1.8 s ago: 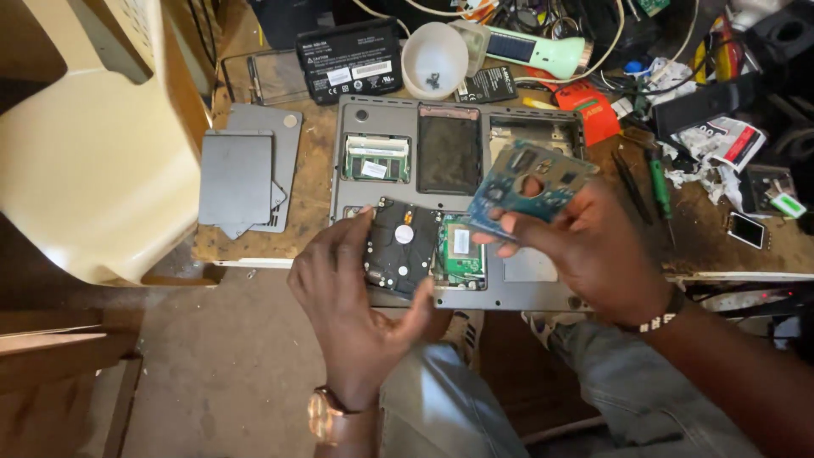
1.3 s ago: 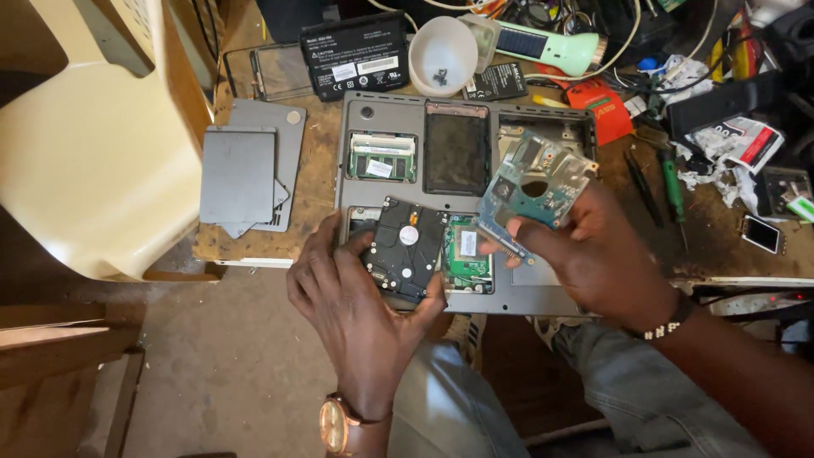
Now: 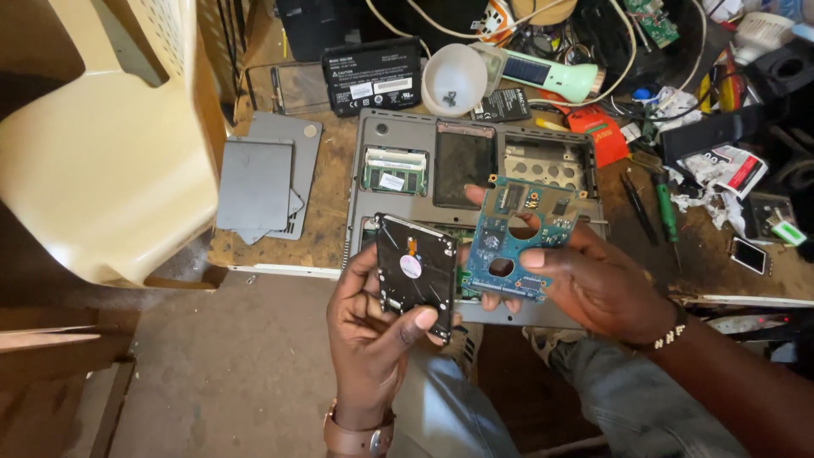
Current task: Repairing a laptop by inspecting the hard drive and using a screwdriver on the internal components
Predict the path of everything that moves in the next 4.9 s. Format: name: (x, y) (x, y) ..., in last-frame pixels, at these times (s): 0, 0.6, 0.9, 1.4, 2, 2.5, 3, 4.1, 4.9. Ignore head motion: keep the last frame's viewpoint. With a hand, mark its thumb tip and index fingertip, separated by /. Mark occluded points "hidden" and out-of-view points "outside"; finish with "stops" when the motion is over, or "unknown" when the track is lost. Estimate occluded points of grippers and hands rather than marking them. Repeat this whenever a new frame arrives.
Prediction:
black hard drive body: (415, 272) (416, 269) (424, 273) (439, 272) (442, 278) (435, 280) (427, 277) (424, 280) (413, 277)
blue hard drive circuit board: (523, 237) (540, 206) (535, 214) (456, 283) (450, 280) (443, 281) (437, 283) (428, 279) (414, 277)
left hand: (430, 312)/(395, 257) (375, 301)/(367, 209) (355, 286)/(374, 212) (405, 309)/(430, 339) (432, 350)/(401, 259) (346, 312)/(415, 228) (392, 312)/(402, 223) (400, 319)/(393, 224) (377, 296)/(381, 221)
right hand: (524, 256)/(482, 194) (586, 192)/(515, 179) (554, 247)/(524, 196) (438, 355)/(469, 249) (423, 339)/(476, 249) (418, 347)/(469, 251) (428, 340)/(465, 227) (427, 331)/(456, 251) (485, 271)/(486, 236)

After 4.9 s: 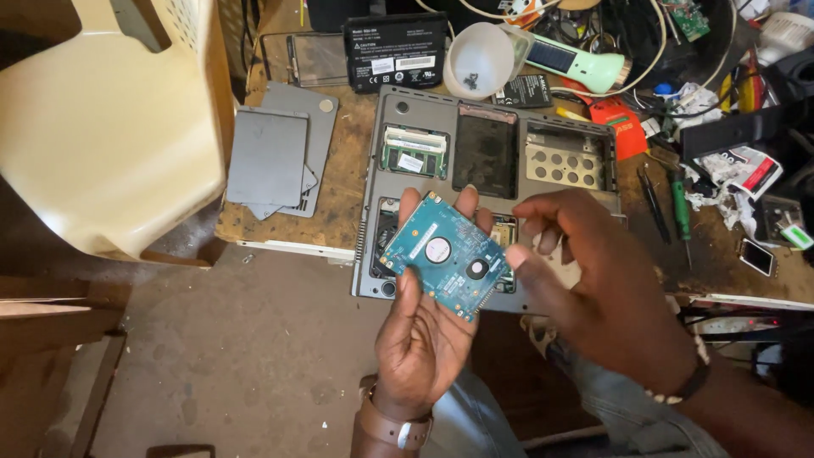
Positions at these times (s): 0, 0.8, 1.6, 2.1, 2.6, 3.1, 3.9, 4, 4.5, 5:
black hard drive body: (444, 256) (431, 282) (468, 292) (458, 287) (458, 284) (456, 284) (455, 281) (457, 281) (465, 285) (486, 296)
blue hard drive circuit board: (445, 256) (432, 283) (469, 293) (459, 288) (459, 285) (457, 285) (456, 283) (457, 282) (466, 286) (487, 297)
green-handled screwdriver: (680, 212) (680, 212) (683, 218) (769, 152) (796, 147) (681, 202) (640, 211) (637, 212) (654, 209) (650, 202)
left hand: (408, 272)/(410, 197) (442, 273)/(415, 197) (475, 284)/(469, 208) (467, 281)/(460, 206) (470, 280)/(461, 205) (467, 279)/(460, 207) (468, 276)/(461, 206) (468, 275)/(460, 205) (481, 277)/(473, 207) (505, 283)/(514, 224)
right hand: (516, 253)/(517, 218) (483, 299)/(475, 315) (670, 213)/(690, 214) (741, 173)/(773, 176) (696, 151)/(771, 140) (656, 219)/(651, 192) (627, 224)/(626, 205) (626, 227)/(626, 205) (640, 217)/(635, 214) (640, 210)/(641, 199)

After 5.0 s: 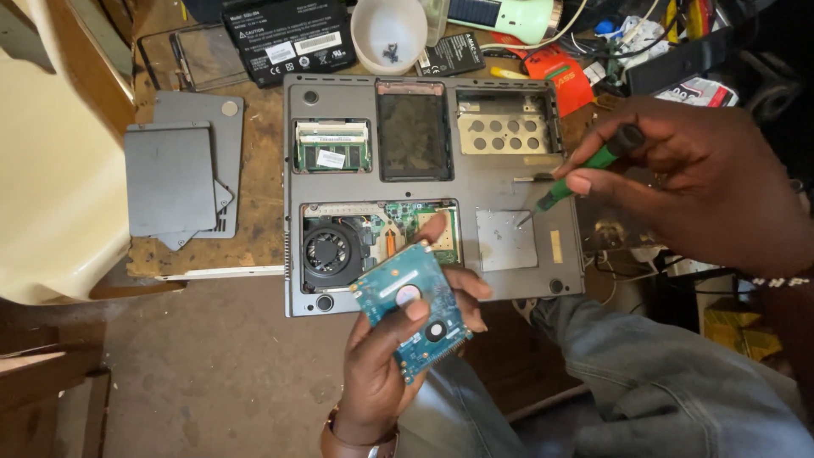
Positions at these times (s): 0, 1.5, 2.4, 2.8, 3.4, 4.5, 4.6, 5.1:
black hard drive body: (412, 309) (469, 323) (469, 325) (471, 326) (473, 326) (478, 328) (481, 329) (485, 332)
blue hard drive circuit board: (413, 310) (470, 325) (471, 326) (472, 328) (474, 327) (480, 329) (482, 330) (486, 333)
green-handled screwdriver: (576, 176) (581, 213) (568, 242) (571, 245) (565, 258) (599, 235) (601, 249) (564, 316)
left hand: (422, 297)/(440, 218) (477, 322)/(502, 243) (475, 317)/(493, 239) (477, 318)/(494, 239) (481, 318)/(495, 242) (481, 312)/(465, 221) (481, 312)/(471, 222) (483, 313)/(487, 232)
right hand: (570, 184)/(571, 170) (579, 226)/(583, 200) (570, 268)/(560, 222) (571, 270)/(558, 228) (554, 280)/(545, 243) (595, 259)/(586, 204) (600, 272)/(599, 223) (561, 356)/(554, 297)

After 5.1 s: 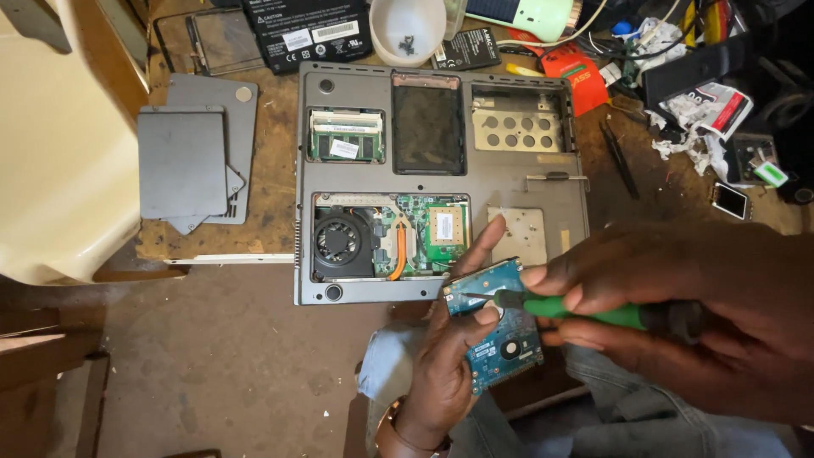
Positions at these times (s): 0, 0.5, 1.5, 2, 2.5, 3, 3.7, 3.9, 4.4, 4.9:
black hard drive body: (493, 324) (492, 324) (490, 325) (485, 320) (475, 317) (459, 313) (455, 310) (458, 311) (456, 312) (450, 308)
blue hard drive circuit board: (495, 326) (493, 325) (491, 326) (486, 321) (477, 318) (461, 315) (456, 311) (459, 313) (457, 313) (451, 309)
green-handled screwdriver: (579, 309) (575, 312) (589, 302) (574, 325) (558, 308) (548, 292) (536, 287) (547, 279) (535, 283) (511, 297)
left hand: (493, 305)/(499, 225) (490, 306)/(495, 228) (491, 311)/(493, 221) (480, 301)/(487, 217) (478, 304)/(481, 216) (465, 297)/(462, 206) (461, 297)/(457, 205) (465, 302)/(463, 211) (465, 302)/(457, 208) (452, 298)/(455, 206)
right hand: (574, 350)/(571, 289) (569, 355)/(563, 291) (582, 331)/(570, 287) (546, 357)/(539, 300) (567, 333)/(514, 265) (564, 311)/(514, 260) (542, 317)/(516, 257) (544, 286)/(539, 256) (525, 320)/(504, 258) (511, 332)/(475, 299)

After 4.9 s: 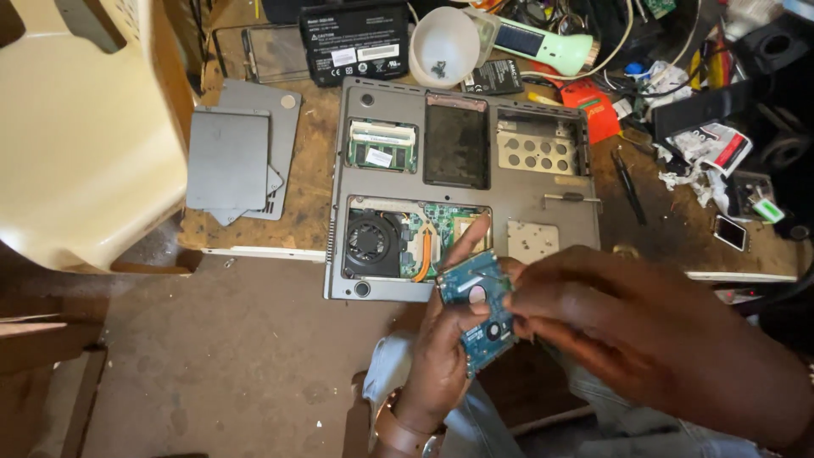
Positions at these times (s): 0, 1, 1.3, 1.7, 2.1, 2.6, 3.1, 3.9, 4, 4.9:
black hard drive body: (478, 312) (465, 306) (453, 300) (459, 297) (459, 297) (458, 298) (458, 299) (469, 308) (475, 312) (478, 315)
blue hard drive circuit board: (480, 313) (467, 308) (455, 301) (460, 299) (460, 298) (460, 299) (459, 300) (470, 309) (476, 314) (479, 315)
green-handled screwdriver: (539, 303) (560, 282) (632, 217) (625, 225) (611, 233) (615, 220) (610, 224) (658, 215) (669, 219) (606, 329)
left hand: (484, 301)/(484, 220) (474, 291)/(454, 207) (459, 290)/(440, 208) (469, 289)/(450, 209) (470, 289)/(451, 211) (469, 288)/(454, 211) (469, 290)/(454, 212) (448, 289)/(471, 221) (446, 292)/(486, 236) (434, 290)/(493, 246)
right hand: (536, 336)/(507, 302) (559, 302)/(534, 282) (623, 233)/(613, 197) (601, 232)/(602, 231) (592, 246)/(591, 237) (595, 226)/(599, 219) (593, 229)/(599, 227) (649, 213)/(635, 204) (656, 211)/(644, 204) (606, 347)/(575, 313)

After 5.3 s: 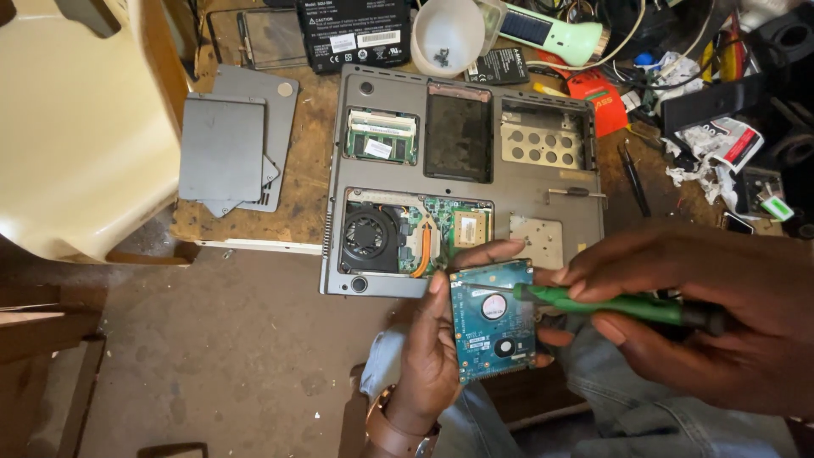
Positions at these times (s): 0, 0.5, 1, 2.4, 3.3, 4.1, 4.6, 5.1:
green-handled screwdriver: (595, 303) (581, 297) (580, 297) (583, 304) (585, 296) (585, 288) (576, 298) (559, 289)
left hand: (442, 273)/(519, 247) (444, 273)/(520, 247) (447, 275)/(519, 243) (480, 291)/(512, 238) (480, 290)/(513, 239) (481, 288)/(511, 240) (487, 307)/(509, 240) (489, 309)/(509, 242)
right hand: (606, 325)/(568, 278) (590, 322)/(561, 283) (583, 320)/(559, 285) (588, 318)/(564, 257) (578, 316)/(562, 267) (571, 312)/(555, 261) (559, 328)/(538, 286) (551, 316)/(544, 299)

